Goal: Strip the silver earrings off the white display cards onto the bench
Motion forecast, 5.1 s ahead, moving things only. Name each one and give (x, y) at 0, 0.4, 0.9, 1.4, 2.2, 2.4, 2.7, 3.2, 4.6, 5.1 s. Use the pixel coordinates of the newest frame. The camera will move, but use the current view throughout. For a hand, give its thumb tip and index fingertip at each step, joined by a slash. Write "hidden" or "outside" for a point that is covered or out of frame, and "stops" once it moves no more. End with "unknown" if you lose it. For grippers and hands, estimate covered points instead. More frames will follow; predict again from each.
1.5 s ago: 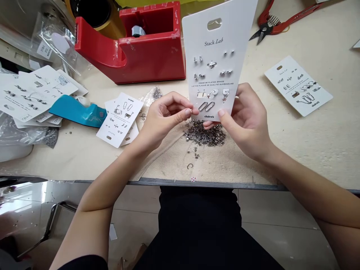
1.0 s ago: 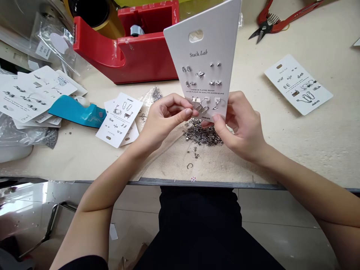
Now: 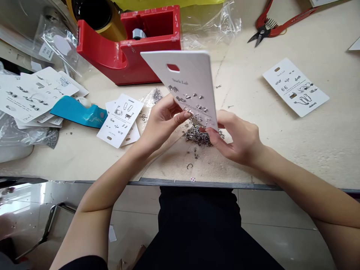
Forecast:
white Stack Lab earring display card: (190, 95) (147, 82) (145, 70) (154, 68) (157, 66) (157, 65) (157, 65) (158, 65) hidden hidden
left hand: (197, 113)/(193, 110) (181, 103)/(170, 109) (179, 101)/(164, 103) (183, 104)/(167, 105) (182, 104)/(175, 102) stops
right hand: (209, 133)/(195, 122) (239, 89)/(233, 89) (235, 105)/(232, 111) (230, 117)/(228, 122) (237, 103)/(230, 112) (239, 102)/(230, 111) (239, 102)/(230, 111) (238, 104)/(231, 113) (201, 139)/(205, 140) (201, 139)/(205, 139)

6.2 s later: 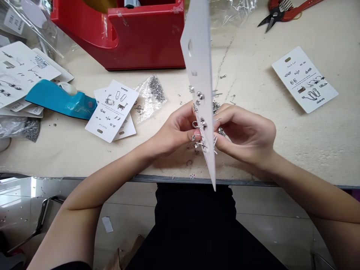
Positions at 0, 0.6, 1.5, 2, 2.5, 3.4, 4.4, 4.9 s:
white Stack Lab earring display card: (202, 97) (188, 80) (142, 51) (138, 56) (181, 95) (191, 103) stops
left hand: (212, 143)/(205, 123) (207, 131)/(192, 126) (185, 83)/(173, 101) (188, 86)/(168, 100) (202, 141)/(192, 134) (215, 148)/(199, 136) (210, 138)/(201, 138) (211, 139)/(202, 137)
right hand: (206, 138)/(210, 138) (237, 106)/(233, 106) (236, 90)/(234, 95) (224, 99)/(220, 105) (214, 128)/(215, 138) (214, 132)/(217, 142) (208, 137)/(216, 139) (210, 137)/(216, 139)

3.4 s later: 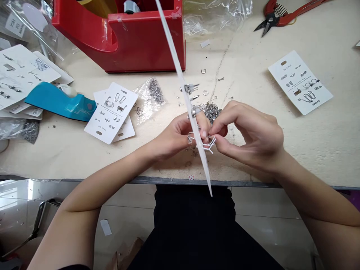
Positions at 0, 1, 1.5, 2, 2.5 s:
left hand: (212, 149)/(197, 138) (208, 140)/(199, 139) (208, 141)/(200, 138) (206, 142)/(199, 139) (205, 144)/(194, 139)
right hand: (211, 133)/(215, 143) (206, 138)/(214, 140) (207, 138)/(213, 140) (207, 139)/(213, 142) (204, 140)/(211, 142)

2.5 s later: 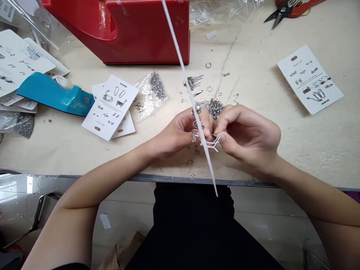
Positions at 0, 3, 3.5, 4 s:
white Stack Lab earring display card: (193, 101) hidden hidden (203, 103)
right hand: (210, 139)/(217, 141) (210, 138)/(218, 140) (211, 141)/(220, 144) (206, 145)/(219, 148)

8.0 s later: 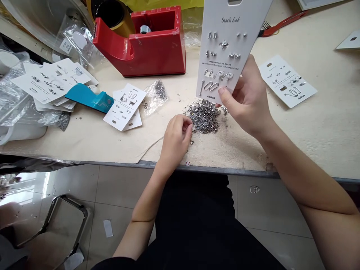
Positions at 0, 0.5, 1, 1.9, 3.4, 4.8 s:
white Stack Lab earring display card: (224, 49) (216, 60) (211, 66) (214, 61) (195, 92) (190, 101)
left hand: (189, 126)/(191, 126) (194, 129)/(197, 131) (191, 127)/(195, 130) (180, 122)/(185, 114) (198, 116)/(199, 116) (193, 126)/(193, 122)
right hand: (213, 89)/(216, 67) (209, 95)/(209, 80) (209, 99)/(207, 86) (209, 96)/(207, 73) (200, 118)/(193, 103) (191, 126)/(187, 108)

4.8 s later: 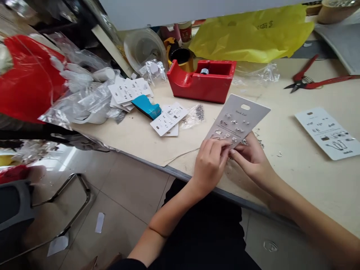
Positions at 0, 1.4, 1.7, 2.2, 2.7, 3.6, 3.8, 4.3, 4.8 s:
white Stack Lab earring display card: (233, 127) (240, 125) (237, 124) (225, 134) (220, 133) (219, 158) (220, 162) (221, 175) (216, 168)
left hand: (229, 148)/(230, 145) (230, 149)/(231, 149) (228, 154)/(225, 150) (232, 149)/(214, 138) (225, 147)/(213, 141) (218, 153)/(222, 155) (212, 155)/(219, 161) (206, 161)/(216, 173) (203, 160)/(218, 171)
right hand: (228, 148)/(228, 133) (231, 143)/(233, 133) (233, 142)/(230, 133) (230, 149)/(222, 143) (228, 153)/(221, 148) (230, 160)/(220, 157) (228, 165)/(221, 162) (221, 167)/(223, 173) (250, 133)/(248, 136)

